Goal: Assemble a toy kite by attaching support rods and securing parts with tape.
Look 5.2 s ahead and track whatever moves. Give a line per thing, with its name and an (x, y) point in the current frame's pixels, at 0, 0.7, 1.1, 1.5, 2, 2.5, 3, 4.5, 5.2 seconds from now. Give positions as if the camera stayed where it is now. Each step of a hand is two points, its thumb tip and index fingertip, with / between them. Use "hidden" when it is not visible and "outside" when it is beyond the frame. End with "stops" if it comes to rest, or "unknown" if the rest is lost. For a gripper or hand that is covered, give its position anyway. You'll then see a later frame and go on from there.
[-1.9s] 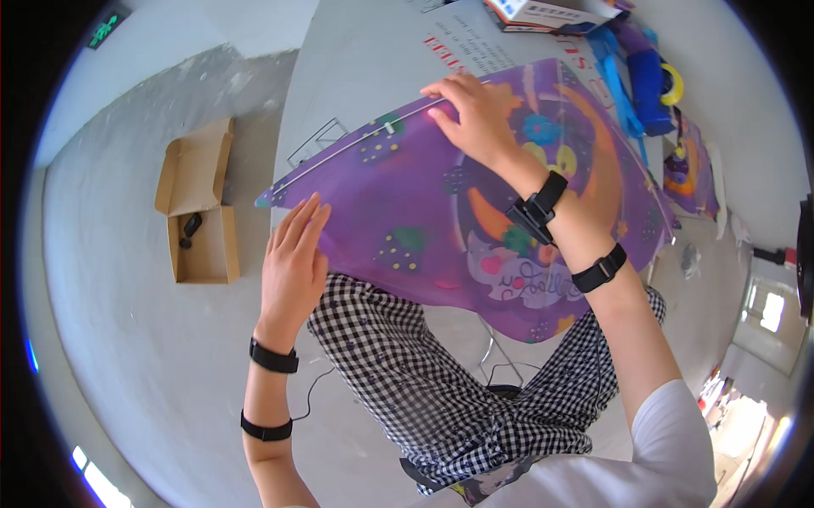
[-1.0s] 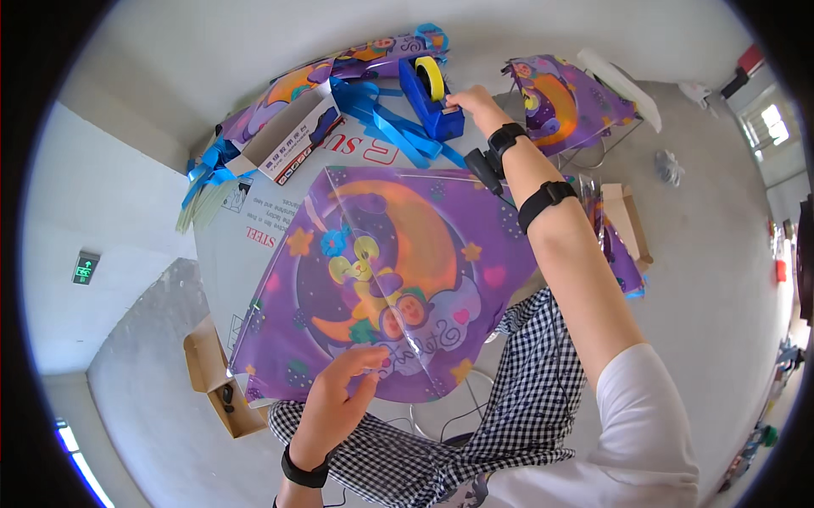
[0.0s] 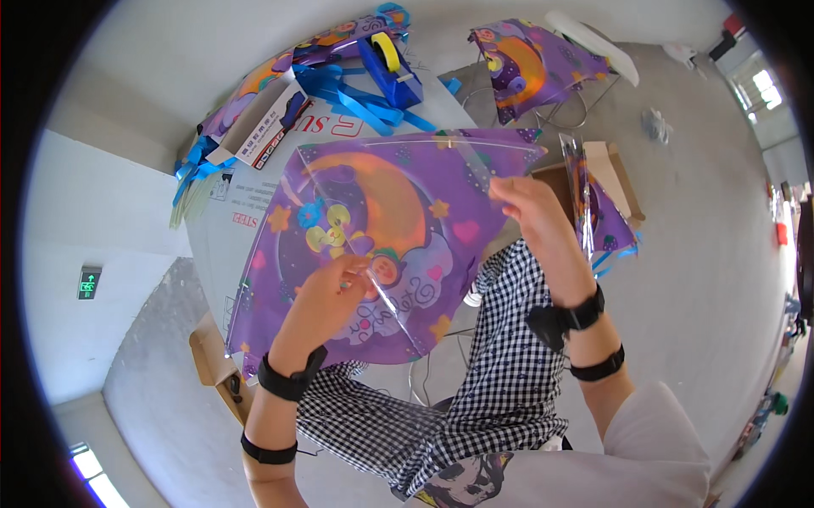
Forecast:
long strip of clear tape: (460, 144) (465, 173) (460, 175) (463, 176) (460, 188) (264, 402) (207, 436) (244, 283) (249, 281)
left hand: (362, 282)/(363, 265) (394, 82)/(398, 95) (408, 82)/(402, 86) (402, 76)/(400, 82) (399, 97)/(396, 102) unknown
right hand: (494, 181)/(487, 189) (516, 299)/(519, 308) (513, 302)/(515, 309) (522, 303)/(526, 311) (525, 307)/(529, 313) (506, 336)/(504, 329) (279, 331)/(276, 323) (279, 180)/(283, 171) (291, 175)/(294, 164)

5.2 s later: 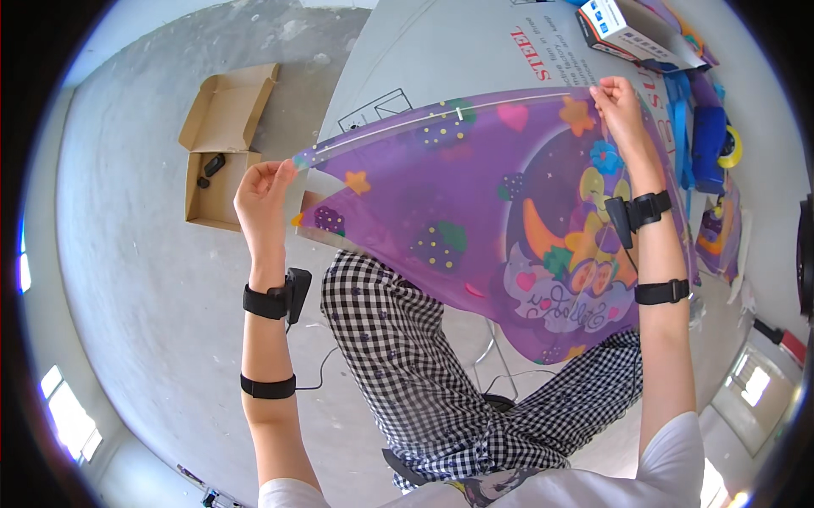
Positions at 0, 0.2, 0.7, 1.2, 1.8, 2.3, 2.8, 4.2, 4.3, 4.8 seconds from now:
long strip of clear tape: (443, 108) (441, 108) (440, 108) (449, 105) (444, 107) (449, 111) (660, 241) hidden hidden hidden
left hand: (287, 163)/(285, 168) (289, 158)/(288, 167) (289, 157)/(292, 169) (287, 158)/(289, 168) (294, 153)/(295, 162) (256, 187)/(262, 189) (534, 339)/(528, 342) (506, 441)/(447, 285) (607, 500)/(680, 424) unknown
right hand: (589, 86)/(597, 81) (586, 85)/(597, 80) (586, 85)/(598, 81) (584, 85)/(598, 81) (587, 86)/(605, 80) (605, 95)/(608, 87) (714, 208)/(713, 206) unknown

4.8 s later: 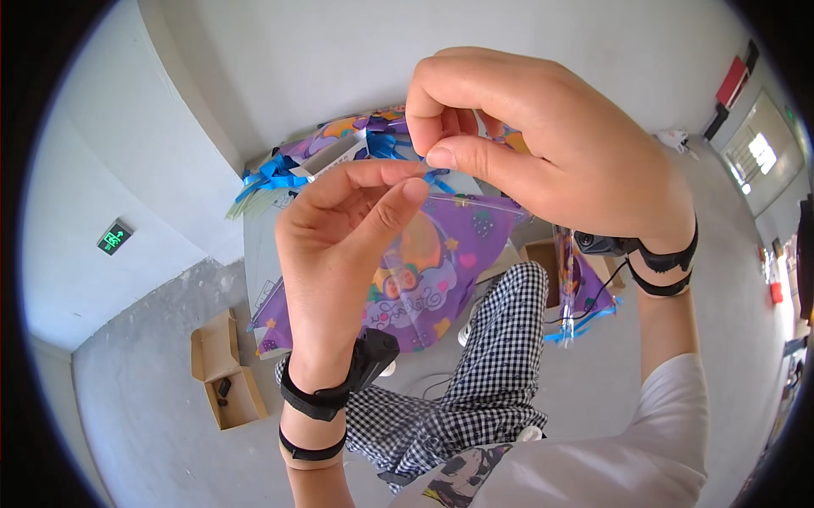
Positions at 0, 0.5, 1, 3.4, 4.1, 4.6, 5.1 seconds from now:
long strip of clear tape: (424, 174) (475, 471) (372, 426) hidden hidden hidden (223, 338)
left hand: (410, 187)/(412, 172) (436, 450)/(434, 449) outside unknown
right hand: (453, 156)/(459, 145) (549, 449)/(542, 432) outside/(547, 498) (518, 254)/(517, 247) (513, 250)/(516, 249) (514, 254)/(515, 256) (461, 228)/(459, 191)

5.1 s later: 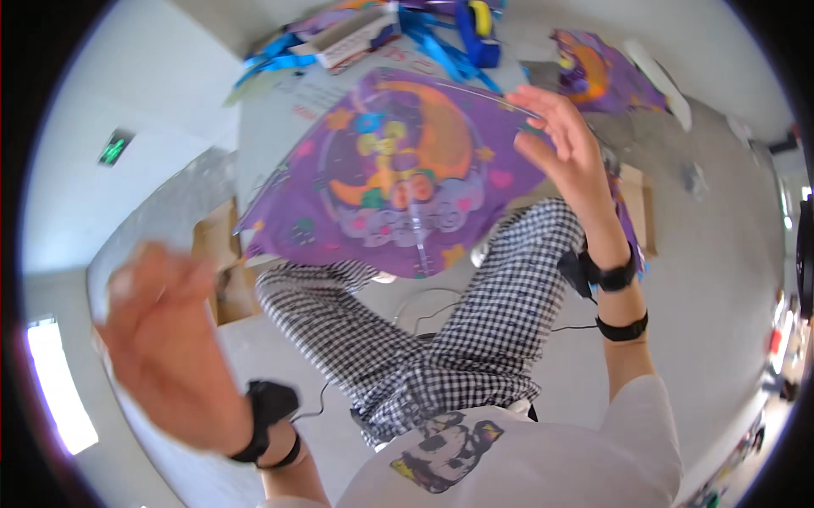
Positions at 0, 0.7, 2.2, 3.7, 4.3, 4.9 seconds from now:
long strip of clear tape: (108, 356) (175, 307) (262, 278) (274, 173) (286, 167) (289, 171)
left hand: (96, 338)/(132, 269) (71, 333)/(60, 319) (107, 340)/(111, 357) (217, 248)/(216, 248) (234, 234)/(234, 237) (240, 232)/(241, 234)
right hand: (514, 144)/(520, 90) (341, 292)/(337, 286) (438, 229)/(433, 218) (347, 97)/(350, 98) (356, 98)/(362, 96) (359, 98)/(366, 97)

